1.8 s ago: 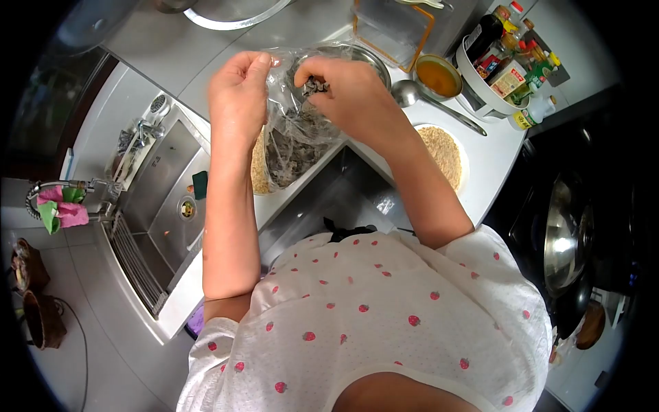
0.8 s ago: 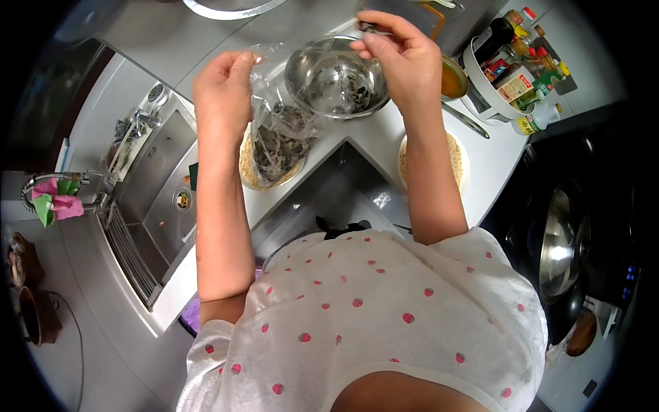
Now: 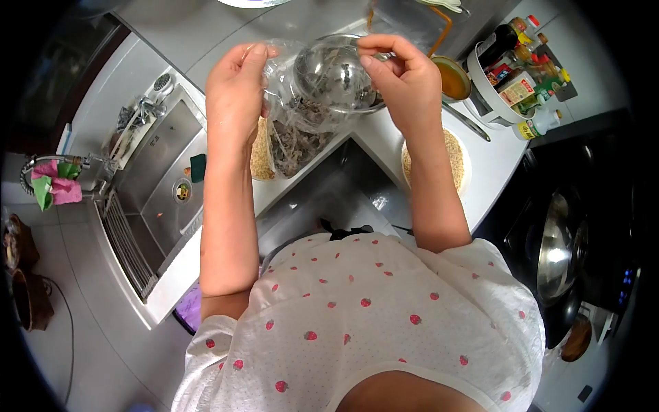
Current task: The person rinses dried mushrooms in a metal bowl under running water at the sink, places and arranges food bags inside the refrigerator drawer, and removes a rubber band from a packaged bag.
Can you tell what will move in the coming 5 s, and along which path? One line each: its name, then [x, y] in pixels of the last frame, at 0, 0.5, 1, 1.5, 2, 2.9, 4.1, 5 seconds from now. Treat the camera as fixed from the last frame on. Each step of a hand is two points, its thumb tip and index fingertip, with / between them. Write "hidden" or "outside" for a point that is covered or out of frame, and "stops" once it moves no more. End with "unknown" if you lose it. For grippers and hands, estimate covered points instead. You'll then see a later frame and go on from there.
clear plastic bag of dried mushrooms: [301, 118] [300, 124] [320, 188] [305, 195] [226, 257] [127, 264] [112, 218] [112, 207]
stainless steel bowl: [342, 74] [342, 74] [342, 74] [339, 71] [275, 126] [146, 206] [153, 203] [153, 203]
handful of dark dried mushrooms: [360, 95] [360, 95] [360, 95] [338, 84] [264, 156] [136, 215] hidden [129, 214]
metal faucet handle: [101, 184] [101, 184] [101, 184] hidden hidden hidden [89, 191] [92, 188]
left hand: [264, 44]/[276, 54] [295, 122]/[277, 72] [316, 166]/[319, 165] [291, 177]/[294, 182] [210, 230]/[210, 223] [113, 260]/[110, 251] [97, 214]/[97, 208] [92, 190]/[92, 189]
right hand: [356, 70]/[353, 54] [311, 95]/[302, 92] [361, 109]/[363, 130] [363, 97]/[360, 104] [342, 149]/[341, 159] [160, 199]/[164, 200] [97, 193]/[90, 183] [100, 187]/[99, 176]

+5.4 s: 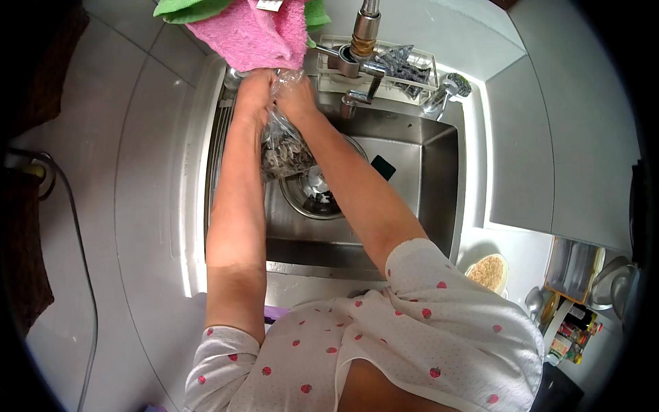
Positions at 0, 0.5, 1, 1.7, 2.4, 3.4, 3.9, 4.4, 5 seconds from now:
clear plastic bag of dried mushrooms: [285, 141] [288, 146] [287, 147] [287, 151] [275, 231] [303, 227] [289, 242] [276, 268] hidden
left hand: [272, 77]/[274, 77] [279, 83]/[279, 67] [277, 80]/[283, 64] [275, 93]/[277, 74] [231, 203]/[233, 176] [268, 196]/[274, 178] [246, 217]/[252, 197] [231, 244]/[235, 222] unknown
right hand: [273, 79]/[279, 62] [274, 83]/[277, 63] [276, 79]/[279, 66] [273, 95]/[280, 72] [329, 159]/[326, 161] [331, 148]/[330, 137] [333, 139]/[329, 132] [330, 135]/[329, 135] [331, 145]/[331, 140]

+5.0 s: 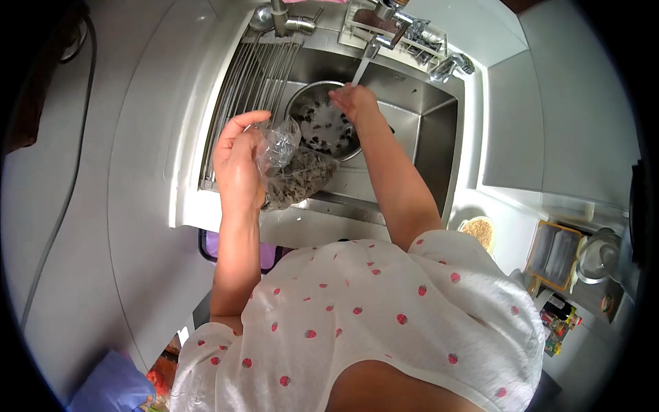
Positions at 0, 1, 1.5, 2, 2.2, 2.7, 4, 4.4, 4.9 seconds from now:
clear plastic bag of dried mushrooms: hidden [291, 165] [302, 161] [303, 156] [299, 153] [303, 151] [315, 149] [316, 148] [323, 120]
right hand: [344, 88]/[344, 85] [354, 118]/[352, 119] [342, 110]/[338, 110] [331, 136]/[339, 124] [324, 139]/[327, 127] [323, 129]/[325, 120] [331, 119]/[329, 119] [332, 96]/[327, 102] [318, 55]/[324, 46]

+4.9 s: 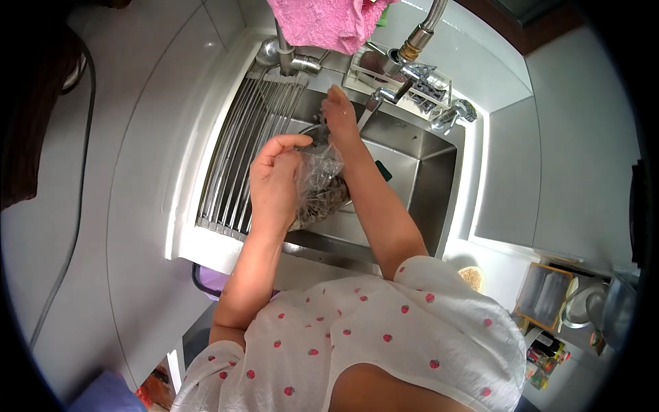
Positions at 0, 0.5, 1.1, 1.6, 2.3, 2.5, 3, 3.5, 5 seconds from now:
clear plastic bag of dried mushrooms: [320, 187] [295, 171] [281, 160] [228, 245] [217, 377] outside outside outside outside
metal faucet handle: [318, 62] [320, 61] [308, 63] [305, 67] [305, 67] [305, 67] hidden hidden hidden
left hand: [295, 154]/[307, 141] [266, 142]/[276, 127] [245, 128]/[253, 113] [189, 209]/[198, 192] [186, 389]/[183, 383] outside outside outside outside
right hand: [321, 101]/[328, 90] [304, 71]/[331, 49] [291, 80]/[302, 63] [242, 236]/[237, 208] [223, 362]/[228, 356] [217, 404]/[213, 398] outside outside outside

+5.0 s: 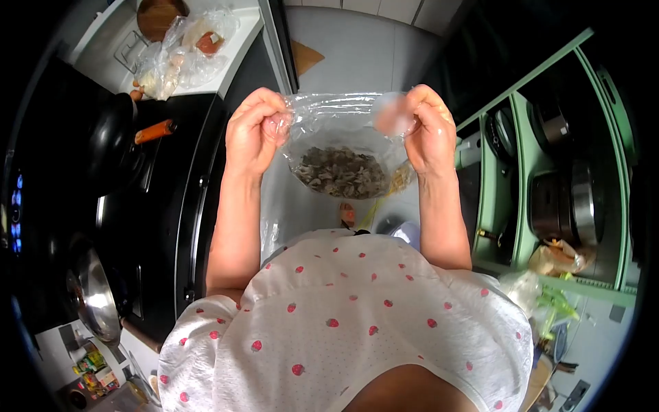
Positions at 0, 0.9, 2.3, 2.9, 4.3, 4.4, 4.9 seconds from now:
clear plastic bag of dried mushrooms: [345, 149] [384, 17] outside outside [542, 31] [546, 35] [570, 60]
left hand: [272, 101]/[279, 106] [367, 0]/outside outside outside [539, 26]/[543, 32] [543, 30]/[547, 35] [570, 60]/[571, 62]
right hand: [417, 101]/[412, 103] [395, 0]/outside outside outside [545, 35]/[544, 35] [549, 39]/[549, 39] [574, 62]/[577, 66]

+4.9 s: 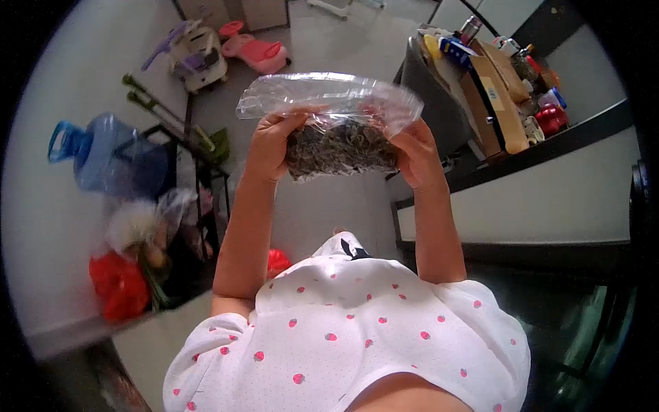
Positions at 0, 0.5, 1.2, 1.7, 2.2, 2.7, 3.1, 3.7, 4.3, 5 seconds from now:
clear plastic bag of dried mushrooms: [338, 131] outside outside outside outside outside outside outside outside outside
white refrigerator door: hidden [507, 5] [507, 5] [507, 5] [507, 5] [507, 5] [507, 5] [512, 23] [509, 14] [512, 9]
left hand: [303, 114]/[318, 109] outside outside outside outside outside outside outside outside outside
right hand: [386, 124]/[379, 91] outside outside outside outside outside outside [484, 11]/[484, 10] [482, 2]/[482, 1] [471, 0]/[471, 1]

